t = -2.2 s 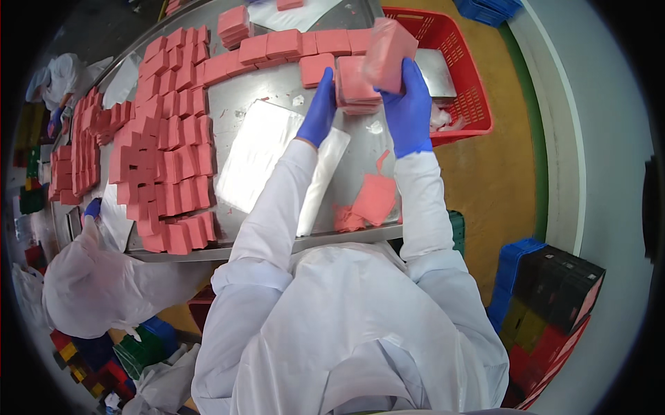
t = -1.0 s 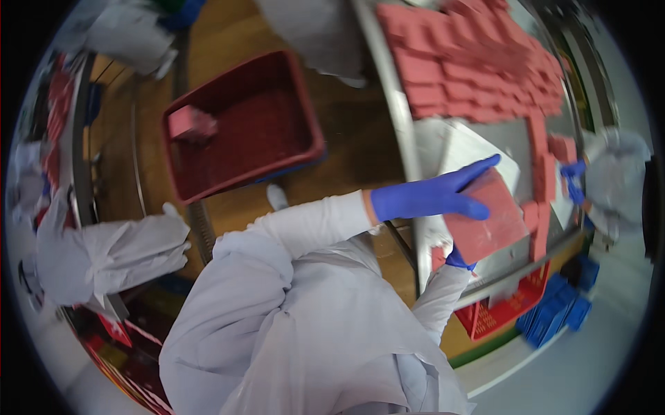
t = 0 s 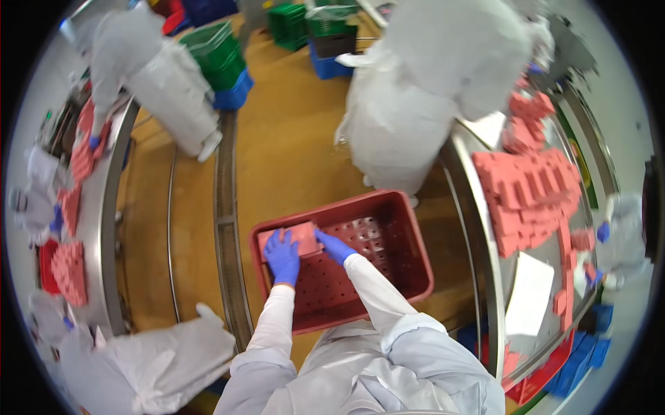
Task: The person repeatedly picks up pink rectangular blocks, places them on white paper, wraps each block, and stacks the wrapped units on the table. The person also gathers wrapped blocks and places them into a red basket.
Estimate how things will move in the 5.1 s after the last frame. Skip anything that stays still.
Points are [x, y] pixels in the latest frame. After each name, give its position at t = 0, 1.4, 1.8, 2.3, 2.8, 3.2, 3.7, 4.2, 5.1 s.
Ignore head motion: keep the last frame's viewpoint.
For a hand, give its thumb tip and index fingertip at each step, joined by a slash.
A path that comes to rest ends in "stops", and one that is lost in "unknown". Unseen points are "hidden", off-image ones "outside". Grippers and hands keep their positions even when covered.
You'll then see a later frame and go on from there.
stack of wrapped pink blocks: [300, 240] [316, 240] [316, 240] [316, 240] [316, 240] [316, 240] hidden hidden hidden
long bunch of pink blocks: [532, 189] [532, 189] [533, 179] [532, 180] [543, 177] [544, 185] [558, 211] [559, 263] [559, 269]
left hand: [295, 244]/[286, 233] [501, 175]/[499, 177] [522, 171]/[517, 172] [516, 170]/[510, 168] [526, 159]/[525, 158] [522, 172]/[520, 170] [549, 175]/[543, 174] [562, 240]/[558, 234] [535, 185]/[535, 176]
right hand: [313, 233]/[310, 235] [546, 286]/[551, 285] [562, 184]/[553, 188] [563, 185]/[555, 181] [575, 190]/[564, 183] [576, 189]/[564, 182] [572, 242]/[569, 236] [555, 300]/[554, 300] [532, 312]/[539, 310]

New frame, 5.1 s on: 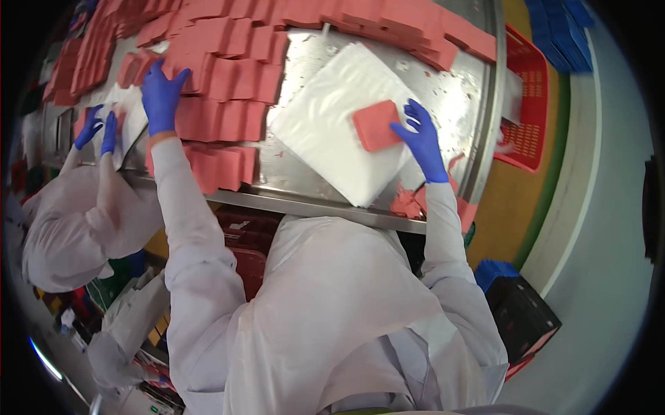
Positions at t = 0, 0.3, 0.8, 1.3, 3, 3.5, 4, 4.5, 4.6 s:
pink block: [377, 126] [375, 124] [357, 120] [357, 120] [353, 119] [340, 113] [339, 116] [341, 127] [341, 123]
thin translucent wrapping sheet: hidden [349, 124] [356, 127] [351, 123] [357, 118] [341, 104] [334, 104] [339, 115] [341, 119]
left hand: [192, 64]/[181, 60] [361, 184]/[359, 173] [356, 175]/[353, 163] [347, 167]/[348, 165] [361, 127]/[354, 100] [348, 122]/[337, 109] [324, 121]/[322, 117] [341, 106]/[328, 101] [347, 129]/[338, 112]
right hand: [395, 128]/[411, 103] [371, 145]/[393, 113] [362, 184]/[362, 152] [367, 146]/[372, 116] [367, 165]/[368, 141] [349, 121]/[351, 95] [330, 137]/[337, 115] [353, 110]/[348, 96] [350, 108]/[351, 89]

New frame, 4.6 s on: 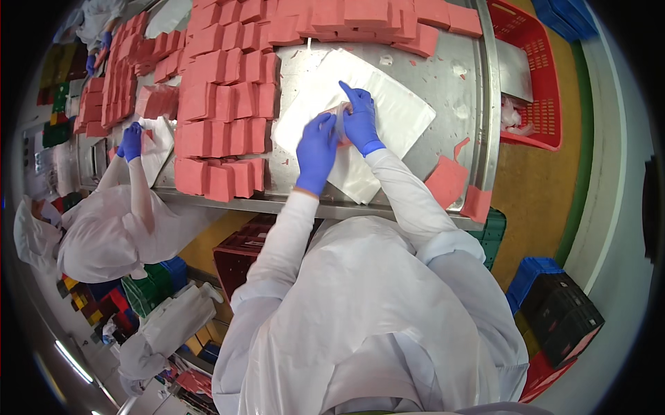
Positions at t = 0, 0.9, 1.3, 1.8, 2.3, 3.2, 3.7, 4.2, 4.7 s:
pink block: [337, 127] [452, 78] stops
pink block: hidden [374, 51] [314, 83] [340, 125] [349, 123] [344, 121] [342, 133] [372, 105] [454, 70]
pink block: hidden hidden hidden hidden hidden hidden hidden [332, 16] [336, 29]
thin translucent wrapping sheet: [337, 122] [452, 77] [452, 77] [452, 77] [452, 77] [452, 77] [452, 77] [452, 77] hidden
thin translucent wrapping sheet: hidden [353, 138] [353, 138] [349, 122] [354, 120] [338, 109] [339, 121] [371, 106] [454, 71]
left hand: [341, 131]/[328, 116] [367, 41]/[366, 34] [363, 184]/[359, 177] [335, 135]/[333, 133] [354, 127]/[342, 103] [331, 129]/[326, 121] [339, 105]/[329, 103] [350, 88]/[339, 62] [325, 28]/[316, 27]
right hand: [342, 111]/[339, 93] [412, 74]/[429, 60] [327, 93]/[343, 53] [381, 142]/[385, 135] [378, 155]/[381, 131] [333, 138]/[333, 118] [351, 113]/[346, 103] [372, 110]/[374, 93] [449, 76]/[466, 65]

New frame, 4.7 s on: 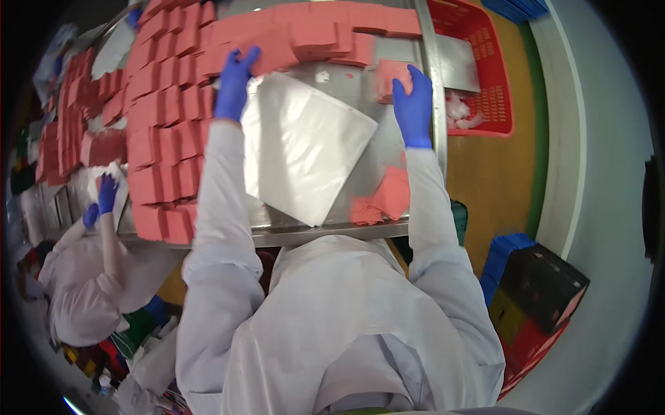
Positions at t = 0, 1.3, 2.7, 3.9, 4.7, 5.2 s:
pink block: [270, 51] [293, 147] [279, 149] [298, 150] [398, 76] [404, 76]
pink block: hidden hidden hidden hidden [312, 42] [253, 132]
thin translucent wrapping sheet: [304, 143] [296, 140] [281, 140] [298, 147] [398, 76] [404, 76]
left hand: [258, 51]/[251, 50] [290, 144]/[285, 140] [283, 149]/[265, 140] [306, 163]/[289, 135] [304, 39]/[297, 38] [314, 209]/[310, 203]
right hand: [390, 83]/[408, 69] [319, 171]/[319, 163] [288, 151]/[281, 131] [294, 141]/[287, 128] [404, 78]/[416, 68] [268, 140]/[271, 104]

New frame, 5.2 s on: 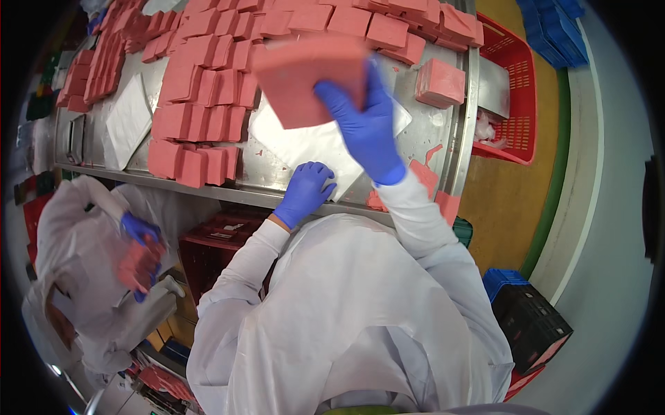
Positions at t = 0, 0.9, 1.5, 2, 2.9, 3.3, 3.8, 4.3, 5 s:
pink block: [311, 80] [328, 119] [326, 116] [324, 116] [324, 127] [357, 98] [449, 80] stops
pink block: hidden hidden hidden hidden hidden [309, 18] [307, 30] [308, 73] [322, 122]
thin translucent wrapping sheet: [322, 140] [331, 118] [327, 112] [312, 114] [322, 119] [356, 99] [449, 80] stops
left hand: [334, 184]/[331, 178] [334, 121]/[327, 100] [332, 124]/[318, 111] [268, 131]/[265, 128] [326, 136]/[320, 114] [321, 69]/[307, 46] [299, 21]/[296, 22] [331, 180]/[327, 174] [323, 160]/[324, 143]
right hand: [324, 89]/[332, 62] [362, 143]/[367, 125] [335, 115]/[348, 92] [310, 138]/[311, 116] [333, 112]/[329, 99] [364, 106]/[371, 92] [446, 75]/[462, 71] [317, 76]/[328, 47] [362, 148]/[361, 141]

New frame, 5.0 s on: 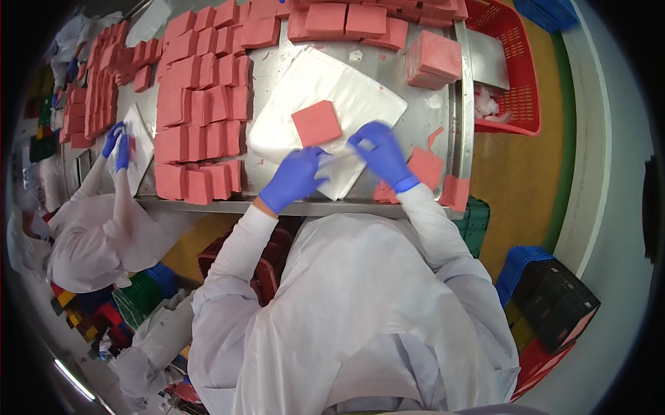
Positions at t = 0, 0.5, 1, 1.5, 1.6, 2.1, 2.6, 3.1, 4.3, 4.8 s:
pink block: [317, 123] [317, 123] [321, 119] [312, 121] [314, 119] [317, 118] [317, 124] [424, 51] [443, 53] [443, 53]
pink block: hidden hidden hidden hidden hidden hidden [328, 18] [319, 18] [317, 123] [324, 120]
thin translucent wrapping sheet: [326, 119] [322, 112] [323, 115] [302, 118] [302, 116] [316, 101] [318, 122] [424, 52] [443, 53] [443, 53]
thin translucent wrapping sheet: hidden hidden hidden hidden hidden hidden hidden [336, 120] [322, 123] [326, 116]
left hand: [323, 160]/[322, 143] [326, 147]/[323, 143] [325, 124]/[314, 101] [279, 135]/[271, 129] [267, 139]/[263, 136] [328, 129]/[315, 109] [322, 141]/[312, 113] [321, 22]/[306, 17] [325, 158]/[322, 153] [328, 121]/[319, 102]
right hand: [360, 143]/[358, 135] [369, 120]/[370, 116] [359, 133]/[355, 112] [308, 140]/[306, 119] [305, 139]/[303, 118] [330, 106]/[331, 95] [325, 117]/[315, 101] [439, 53]/[442, 47] [337, 166]/[341, 150] [363, 141]/[363, 122]

